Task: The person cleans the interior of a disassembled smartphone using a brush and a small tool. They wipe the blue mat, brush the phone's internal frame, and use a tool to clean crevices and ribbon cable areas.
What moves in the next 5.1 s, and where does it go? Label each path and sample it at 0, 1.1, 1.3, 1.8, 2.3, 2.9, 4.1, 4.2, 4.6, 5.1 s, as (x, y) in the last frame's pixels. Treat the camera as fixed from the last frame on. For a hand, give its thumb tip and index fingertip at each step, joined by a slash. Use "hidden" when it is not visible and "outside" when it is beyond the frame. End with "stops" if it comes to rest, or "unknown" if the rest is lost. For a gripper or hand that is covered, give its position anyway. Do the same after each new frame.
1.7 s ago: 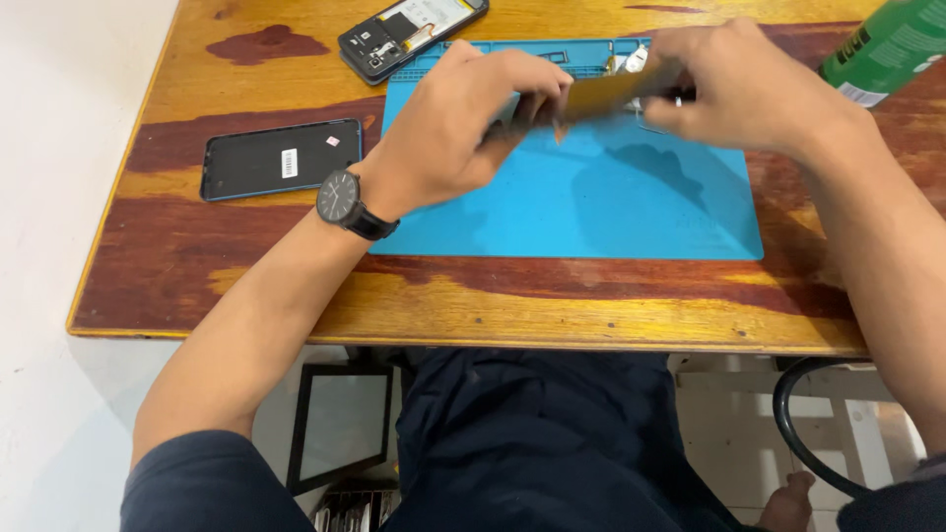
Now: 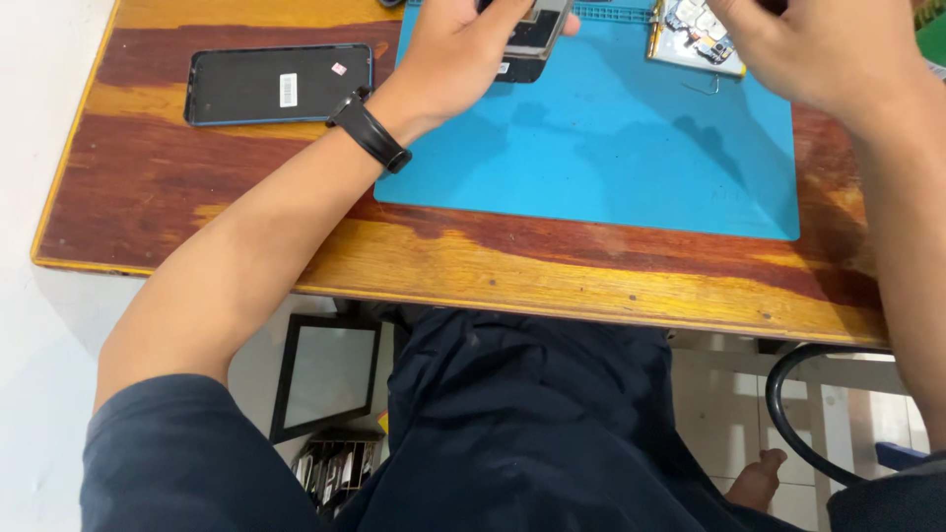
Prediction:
disassembled smartphone frame with screen: (535, 21) (541, 6) (543, 3) outside outside outside outside outside outside outside
black cleaning brush: hidden (639, 68) (644, 79) (629, 80) (620, 103) (622, 89) (690, 60) (646, 82) (574, 126) (563, 130)
left hand: outside/(566, 4) outside outside (560, 4)/outside (560, 10)/outside (559, 2)/outside outside outside (590, 16)/outside (591, 21)/(589, 5)
right hand: (721, 4)/(745, 7) (626, 77)/(655, 60) (629, 90)/(656, 68) (616, 94)/(641, 77) (611, 109)/(630, 95) (608, 99)/(636, 91) (696, 92)/(698, 48) (654, 107)/(647, 69) (587, 115)/(582, 93) (585, 110)/(578, 91)

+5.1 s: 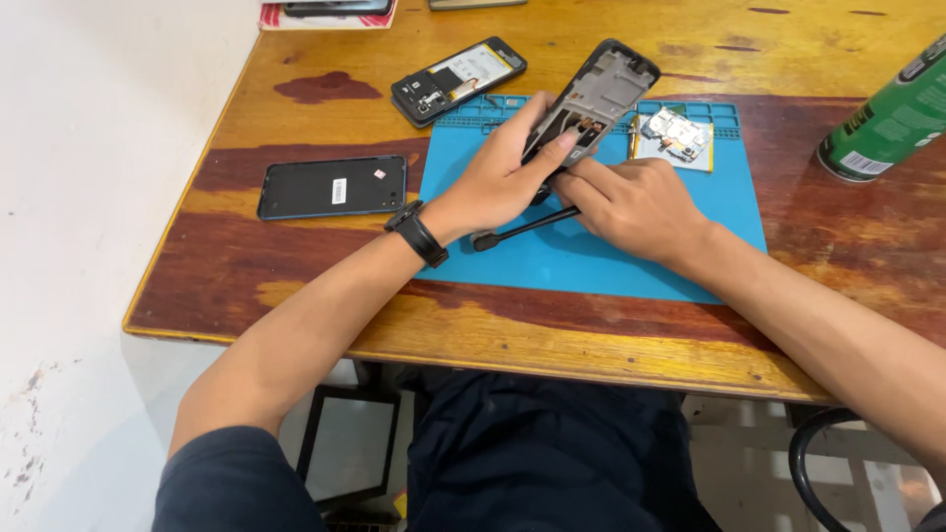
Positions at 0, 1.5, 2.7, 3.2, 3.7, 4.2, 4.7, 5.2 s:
disassembled smartphone frame with screen: (588, 115) (584, 116) (579, 119) (521, 70) (520, 59) (523, 76) (510, 63) (501, 77)
black cleaning brush: (559, 216) (557, 215) (555, 219) (647, 169) (644, 156) (671, 166) (636, 178) (600, 191)
left hand: (573, 138)/(572, 126) (570, 137)/(566, 125) (570, 135)/(570, 125) (519, 92)/(538, 72) (518, 84)/(534, 60) (523, 93)/(519, 82) (504, 82)/(499, 71) (495, 90)/(492, 75)
right hand: (576, 200)/(569, 186) (592, 193)/(562, 184) (581, 200)/(555, 188) (671, 150)/(654, 139) (664, 160)/(650, 143) (669, 171)/(637, 142) (641, 202)/(595, 163) (607, 220)/(567, 181)

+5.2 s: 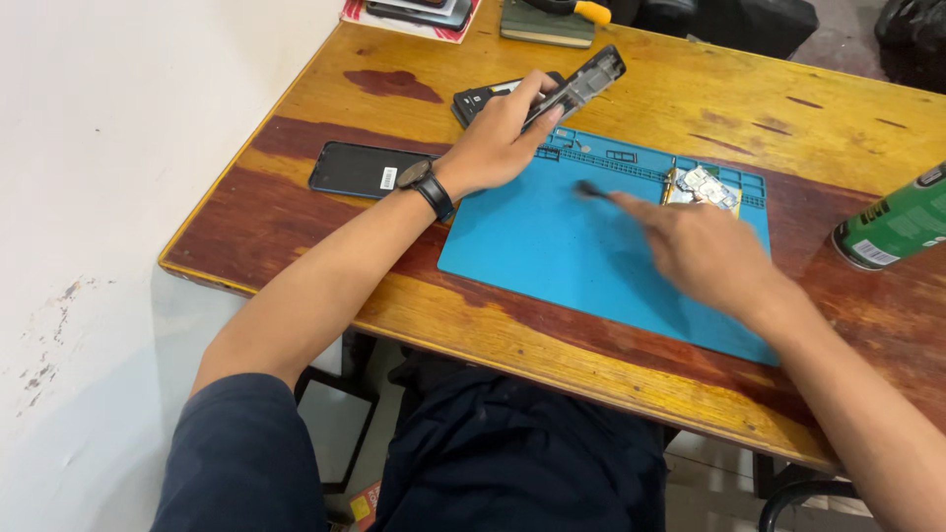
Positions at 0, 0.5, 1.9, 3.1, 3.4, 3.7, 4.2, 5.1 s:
disassembled smartphone frame with screen: (565, 98) (560, 97) (562, 105) (573, 126) (572, 129) (577, 131) (579, 129) (573, 133)
black cleaning brush: (643, 211) (664, 209) (683, 215) (684, 218) (666, 234) (663, 243) (718, 235) (674, 268)
left hand: (558, 108)/(556, 96) (554, 111)/(549, 99) (558, 117)/(551, 107) (567, 139)/(564, 119) (566, 142)/(564, 124) stops
right hand: (647, 239)/(613, 199) (658, 226)/(625, 202) (676, 198)/(707, 231) (682, 208)/(707, 220) (674, 226)/(700, 234) (666, 234)/(692, 243) (708, 227)/(744, 236) (686, 253)/(708, 250)

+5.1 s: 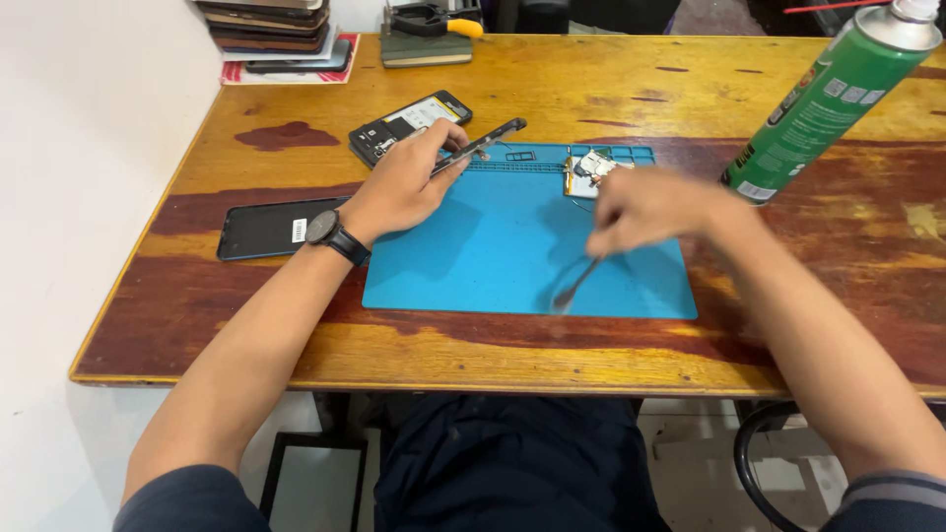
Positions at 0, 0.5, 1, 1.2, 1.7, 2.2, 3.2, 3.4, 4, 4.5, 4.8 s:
black cleaning brush: (596, 260) (589, 266) (592, 244) (587, 236) (544, 262) (554, 269) (572, 214) (517, 249) (503, 263) (502, 286) (538, 227)
right hand: (602, 244)/(623, 237) (597, 250)/(629, 246) (592, 234)/(616, 235) (592, 221)/(621, 217) (546, 244)/(578, 245) (557, 252)/(574, 250) (571, 201)/(590, 198) (523, 227)/(544, 228) (502, 235)/(528, 243) (503, 256)/(534, 270) (530, 211)/(557, 226)

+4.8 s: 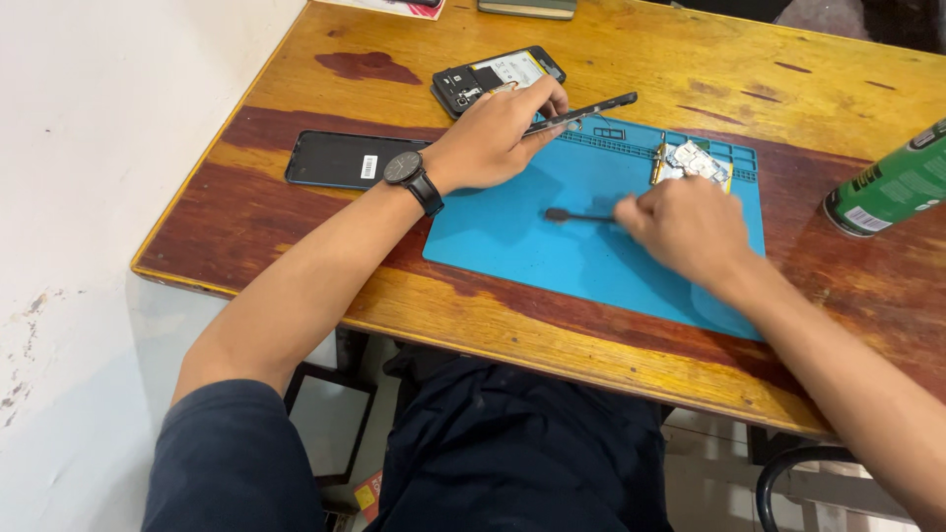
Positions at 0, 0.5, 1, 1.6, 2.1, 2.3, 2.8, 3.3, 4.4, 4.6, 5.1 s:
disassembled smartphone frame with screen: (572, 117) (575, 116) (573, 116) (573, 117) (572, 117) (570, 117) (572, 117) (570, 116) (572, 119) (571, 124) (572, 154)
black cleaning brush: (618, 220) (660, 196) (633, 194) (647, 202) (617, 214) (582, 220) (564, 230) (558, 256) (571, 231) (564, 234) (665, 275)
left hand: (560, 129)/(557, 105) (560, 132)/(558, 108) (559, 133)/(558, 108) (559, 132)/(557, 107) (558, 131)/(556, 107) (558, 130)/(556, 106) (558, 128)/(555, 105) (556, 131)/(555, 106) (558, 134)/(557, 109) (560, 137)/(559, 113) (547, 172)/(569, 139)
right hand: (615, 202)/(637, 223) (655, 186)/(677, 205) (635, 189)/(655, 217) (643, 192)/(662, 216) (617, 201)/(638, 226) (584, 202)/(612, 232) (566, 210)/(596, 236) (561, 230)/(595, 251) (572, 211)/(597, 241) (566, 214)/(597, 248) (676, 292)/(642, 250)

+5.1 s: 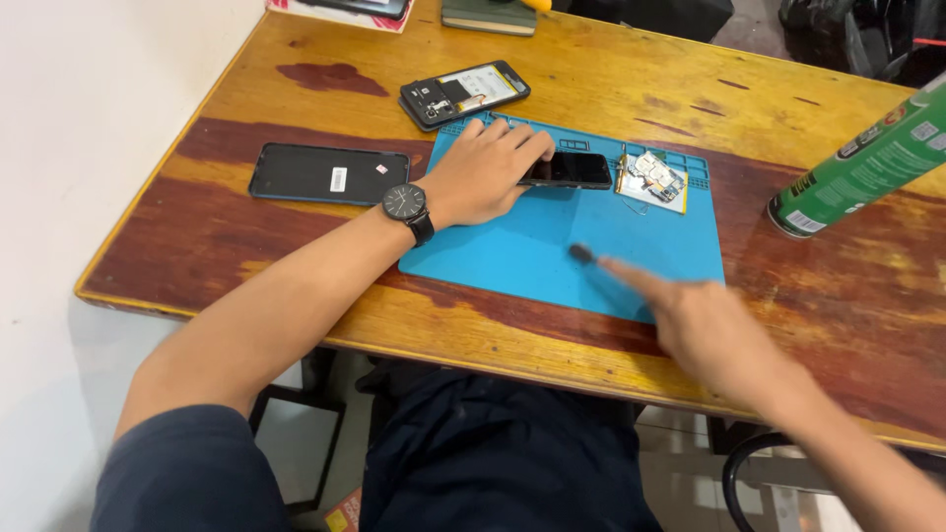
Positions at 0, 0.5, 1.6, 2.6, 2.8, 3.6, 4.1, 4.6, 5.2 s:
disassembled smartphone frame with screen: (547, 170) (545, 172) (543, 173) (545, 173) (548, 171) (515, 74) (508, 65) (522, 114) (543, 148)
black cleaning brush: (639, 282) (679, 273) (637, 311) (653, 319) (677, 245) (576, 317) (577, 302) (587, 261) (626, 218)
left hand: (523, 187)/(544, 156) (521, 188)/(542, 158) (521, 191)/(542, 162) (523, 190)/(543, 162) (521, 193)/(543, 163) (501, 99)/(504, 74) (509, 68)/(517, 71) (491, 65)/(556, 95) (541, 138)/(563, 133)
right hand: (650, 298)/(616, 259) (688, 295)/(652, 258) (650, 329)/(604, 288) (663, 330)/(622, 299) (670, 272)/(640, 239) (587, 317)/(542, 288) (603, 298)/(553, 278) (584, 271)/(570, 249) (687, 187)/(686, 175)

